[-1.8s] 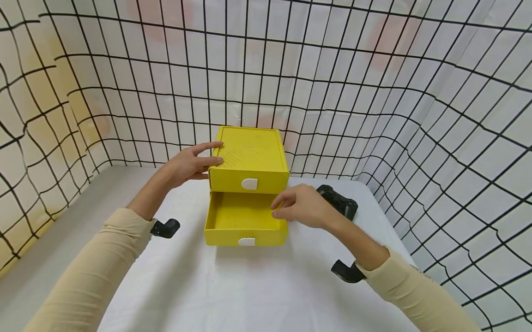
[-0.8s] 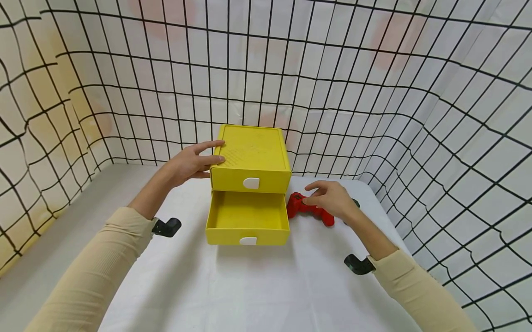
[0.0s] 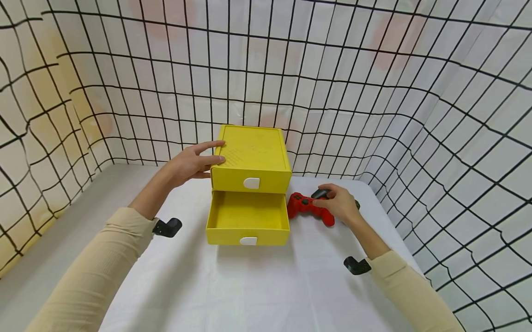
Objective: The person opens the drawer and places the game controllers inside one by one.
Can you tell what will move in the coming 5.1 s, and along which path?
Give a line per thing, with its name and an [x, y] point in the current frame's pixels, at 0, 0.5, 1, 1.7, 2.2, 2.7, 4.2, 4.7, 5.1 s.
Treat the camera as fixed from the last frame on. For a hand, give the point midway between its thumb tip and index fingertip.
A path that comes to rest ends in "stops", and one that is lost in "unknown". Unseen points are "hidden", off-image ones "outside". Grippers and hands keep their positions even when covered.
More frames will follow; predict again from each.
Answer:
right hand: [320, 194] [322, 197] [321, 200] [321, 201] [320, 203] [320, 203] [318, 210] stops

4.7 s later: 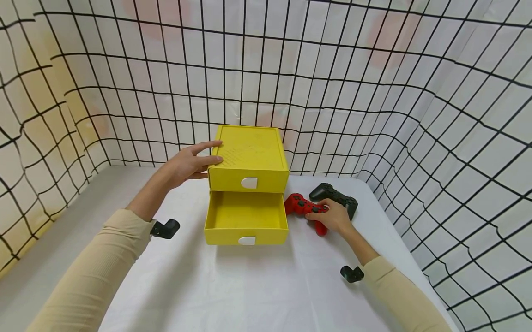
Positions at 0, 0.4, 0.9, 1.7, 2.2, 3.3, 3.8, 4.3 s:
red game controller: [307, 207] [308, 207] [311, 199] [316, 192] [319, 192] [309, 199] [299, 200] [283, 201]
right hand: [316, 209] [317, 209] [320, 202] [327, 194] [328, 192] [317, 199] [308, 201] [292, 201]

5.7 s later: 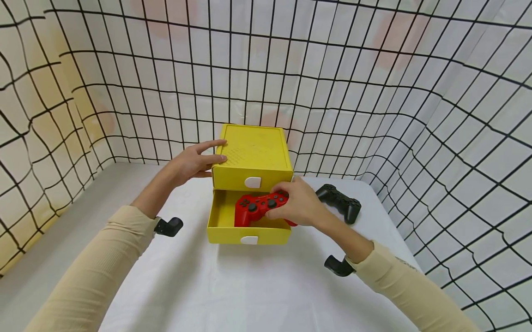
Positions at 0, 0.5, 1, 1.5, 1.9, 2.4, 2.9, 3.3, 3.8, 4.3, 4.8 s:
red game controller: [262, 206] [259, 205] [254, 206] stops
right hand: [273, 205] [269, 205] [265, 206] [263, 207] [263, 207] [262, 210] [262, 212] [261, 211] [262, 211] [262, 211] [267, 204]

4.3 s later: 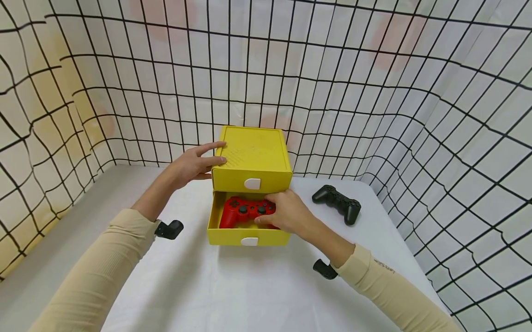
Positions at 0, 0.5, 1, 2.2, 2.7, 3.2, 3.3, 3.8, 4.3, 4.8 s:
yellow drawer with white handle: [249, 235] [249, 235] [249, 235] [249, 235] [249, 234] [249, 226] [249, 224] [249, 217] [249, 213] [250, 205]
right hand: [261, 212] [267, 205] [264, 229] [260, 245] [260, 242] [260, 232] [260, 229] [258, 222] [259, 216] [258, 208]

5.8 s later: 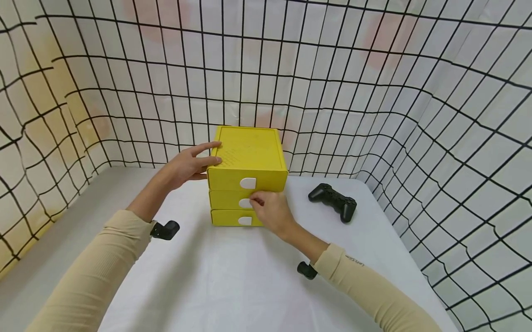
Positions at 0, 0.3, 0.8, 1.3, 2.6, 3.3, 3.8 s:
yellow drawer with white handle: [244, 219] [244, 219] [244, 219] [244, 219] [243, 222] [242, 238] [243, 250]
right hand: [254, 200] [253, 201] [255, 201] [258, 216] [251, 224] [253, 244] [255, 256]

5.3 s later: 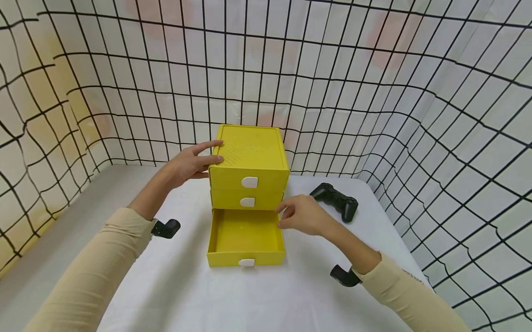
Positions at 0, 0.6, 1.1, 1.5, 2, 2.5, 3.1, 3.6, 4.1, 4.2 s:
right hand: [281, 220] [324, 192] [346, 184] [350, 192] [345, 196] [344, 199] [344, 200] [345, 198] [342, 193] [340, 195]

